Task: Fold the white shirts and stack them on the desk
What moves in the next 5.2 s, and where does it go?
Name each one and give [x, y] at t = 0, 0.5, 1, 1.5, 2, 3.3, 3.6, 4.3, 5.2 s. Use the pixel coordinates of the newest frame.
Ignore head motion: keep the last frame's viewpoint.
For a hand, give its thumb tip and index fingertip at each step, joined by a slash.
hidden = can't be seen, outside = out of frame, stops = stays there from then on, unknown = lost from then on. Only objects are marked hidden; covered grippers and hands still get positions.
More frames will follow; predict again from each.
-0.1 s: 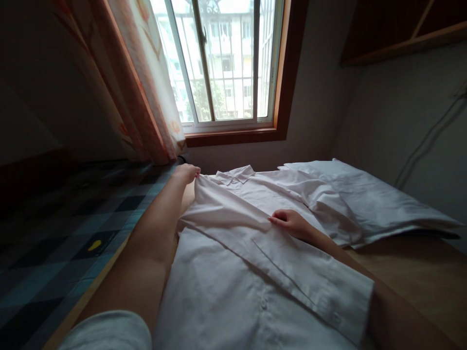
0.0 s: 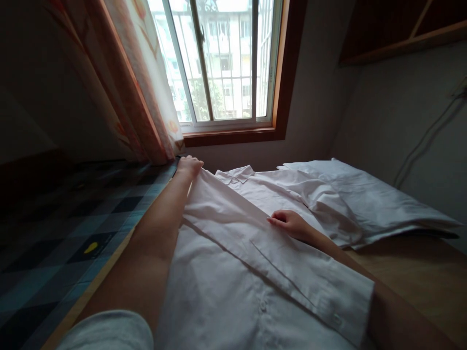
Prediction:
white button-up shirt: [259, 258] [258, 257] [257, 259] [259, 260] [259, 267] [263, 277] [261, 279] [261, 278] [259, 271]
left hand: [200, 169]/[202, 171] [212, 184]/[212, 182] [223, 205]/[216, 193] [213, 196]/[210, 190] [211, 225]/[212, 214] [205, 239]/[211, 226] [206, 238]/[211, 237] [214, 222]/[213, 228] [218, 216]/[209, 205]
right hand: [268, 219]/[277, 228] [268, 220]/[271, 225] [268, 224]/[268, 222] [275, 230]/[268, 220] [275, 229]/[268, 221] [317, 251]/[305, 247] [323, 258]/[311, 249] [260, 237]/[253, 237] [238, 232]/[239, 217]

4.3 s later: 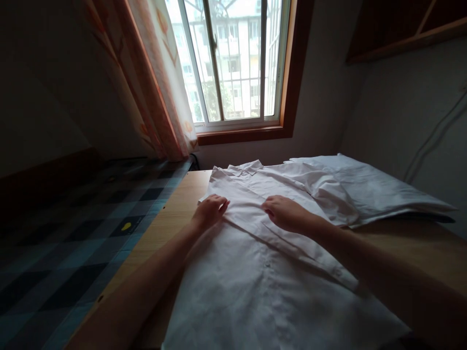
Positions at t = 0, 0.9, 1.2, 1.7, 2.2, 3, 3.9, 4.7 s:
white button-up shirt: [267, 247] [265, 246] [265, 245] [265, 243] [266, 239] [267, 236] stops
left hand: [228, 203]/[226, 209] [230, 201]/[222, 193] [231, 192]/[221, 187] [228, 185]/[219, 180] [227, 180]/[218, 174] [226, 175]/[217, 170] [233, 177]/[226, 174] [223, 170]/[217, 166]
right hand: [266, 214]/[260, 215] [247, 213]/[249, 202] [247, 214]/[248, 203] unknown

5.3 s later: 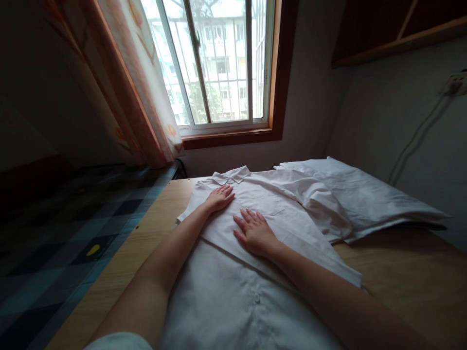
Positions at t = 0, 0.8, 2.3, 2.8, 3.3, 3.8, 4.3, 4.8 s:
white button-up shirt: [255, 253] [256, 252] [258, 266] [258, 268] [260, 269] stops
left hand: [233, 195]/[232, 188] [203, 185]/[196, 180] [202, 241]/[197, 225] [194, 272]/[192, 249] [188, 248]/[188, 237] [205, 268]/[208, 255] [197, 249]/[187, 248] [201, 244]/[192, 254]

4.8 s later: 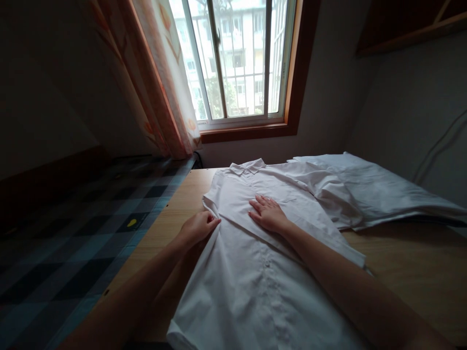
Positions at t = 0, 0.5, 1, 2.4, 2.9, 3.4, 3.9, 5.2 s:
left hand: [220, 219]/[212, 227] [202, 226]/[193, 234] [209, 241]/[203, 234] [194, 255]/[195, 240] [189, 310]/[203, 270] [186, 307]/[204, 292] [182, 317]/[195, 298] [185, 323]/[204, 309]

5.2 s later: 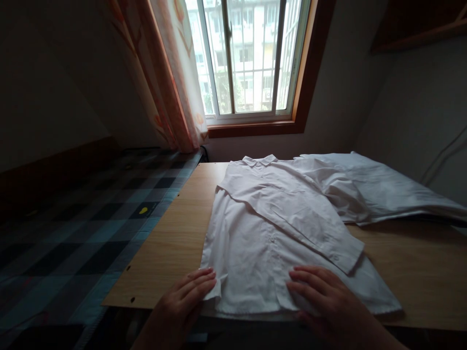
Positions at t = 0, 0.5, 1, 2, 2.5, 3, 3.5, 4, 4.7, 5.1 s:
left hand: [202, 294]/[218, 284] [200, 291]/[217, 282] [193, 292]/[212, 277] [215, 287]/[221, 288] [226, 327]/[245, 321] [197, 331]/[218, 317] [241, 223]/[237, 209] [237, 230]/[236, 218] [234, 327]/[262, 290] [213, 326]/[242, 329]
right hand: [300, 307]/[287, 288] [397, 300]/[376, 283] unknown

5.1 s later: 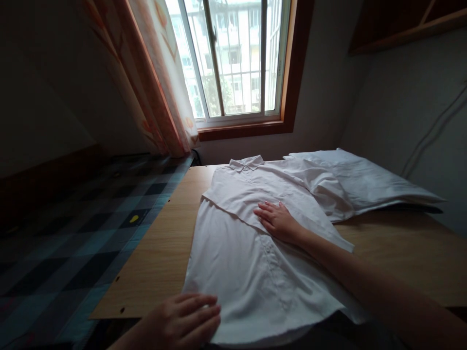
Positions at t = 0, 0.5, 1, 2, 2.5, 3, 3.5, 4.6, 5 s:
right hand: [260, 220]/[253, 213] [254, 223]/[251, 212] [256, 221]/[251, 212] [264, 215]/[261, 205] [265, 222]/[256, 217] [252, 251]/[256, 251] [253, 261]/[260, 259] [265, 288]/[256, 297] [268, 266]/[263, 271]

